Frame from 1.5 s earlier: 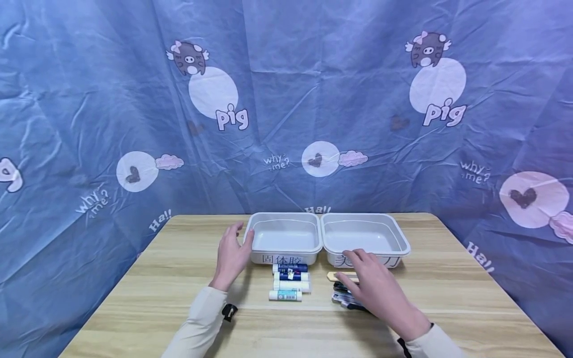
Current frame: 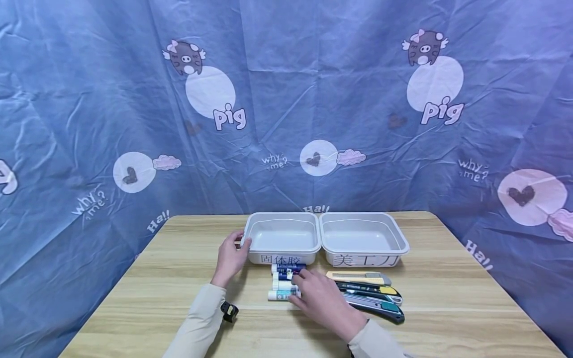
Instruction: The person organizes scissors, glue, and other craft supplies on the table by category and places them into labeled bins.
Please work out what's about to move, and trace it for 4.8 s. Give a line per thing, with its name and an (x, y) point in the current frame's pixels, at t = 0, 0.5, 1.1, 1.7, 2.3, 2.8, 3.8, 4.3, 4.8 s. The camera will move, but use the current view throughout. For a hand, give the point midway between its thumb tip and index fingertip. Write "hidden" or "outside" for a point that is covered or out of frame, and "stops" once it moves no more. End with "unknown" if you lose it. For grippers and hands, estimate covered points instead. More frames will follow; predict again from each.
small teal and white glue stick: (284, 295) (284, 295) (285, 295) (285, 297) (285, 297) (285, 294) (286, 272) (282, 260) (284, 243)
right hand: (296, 295) (297, 299) (299, 303) (299, 303) (298, 304) (300, 297) (301, 278) (297, 266) (299, 252)

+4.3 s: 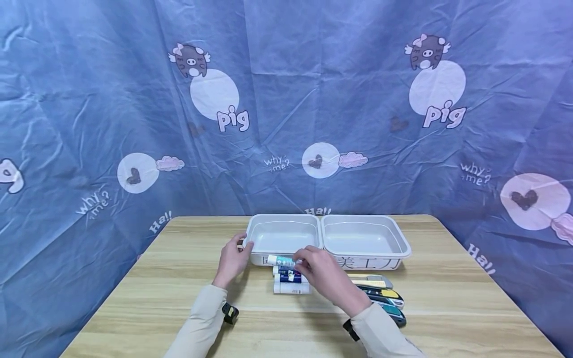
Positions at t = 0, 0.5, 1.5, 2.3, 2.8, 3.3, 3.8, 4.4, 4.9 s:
small teal and white glue stick: (284, 262) (286, 244) (303, 239) (306, 243) (306, 243) hidden hidden (273, 243) (273, 243)
right hand: (299, 268) (301, 253) (318, 245) stops

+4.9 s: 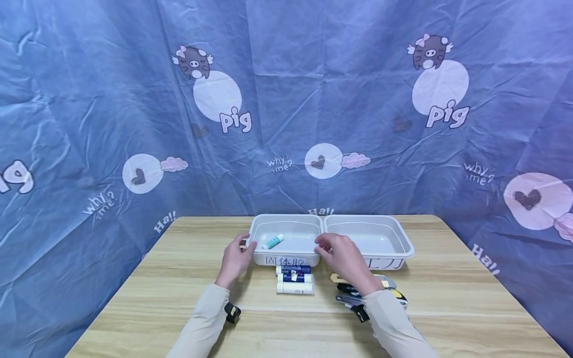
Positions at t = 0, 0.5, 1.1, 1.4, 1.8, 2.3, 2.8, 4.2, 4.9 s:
right hand: (321, 249) (317, 260) (311, 278) (308, 282) (307, 285) (307, 291) (307, 293) (306, 299) (306, 299)

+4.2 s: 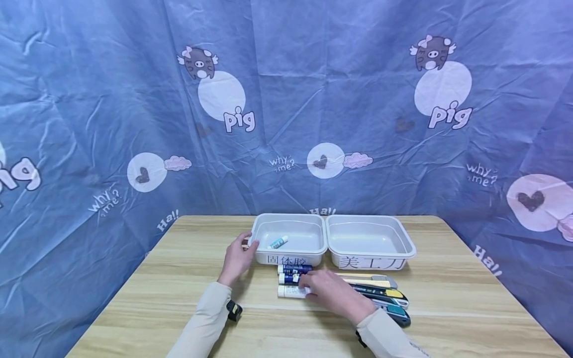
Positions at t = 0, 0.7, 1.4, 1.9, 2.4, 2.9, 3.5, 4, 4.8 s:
white glue stick: (296, 292) (296, 292) (295, 285) (297, 275) (303, 264) (310, 258) (317, 248) (322, 246) (323, 245)
right hand: (309, 297) (308, 298) (309, 291) (310, 282) (315, 272) (324, 264) (331, 256) (335, 253) (337, 252)

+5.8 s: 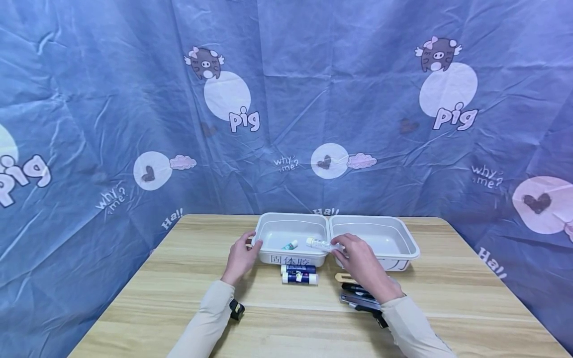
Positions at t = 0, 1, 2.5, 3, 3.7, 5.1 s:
right hand: (338, 250) (336, 249) (314, 272) (314, 280) (315, 284) (315, 288)

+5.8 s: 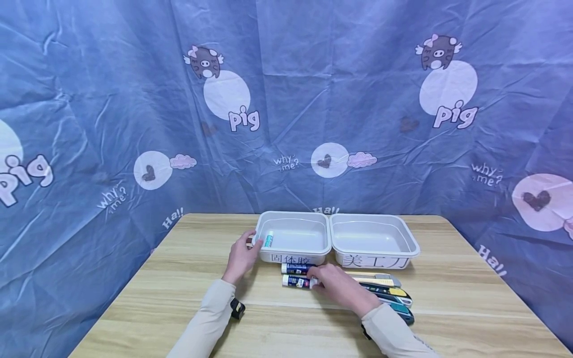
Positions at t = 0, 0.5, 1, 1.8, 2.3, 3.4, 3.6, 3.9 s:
navy glue stick with white ends: (300, 282) (299, 283) (299, 279) (303, 266) (307, 258) (318, 243) stops
right hand: (316, 288) (315, 288) (315, 283) (319, 272) (324, 265) (335, 251) stops

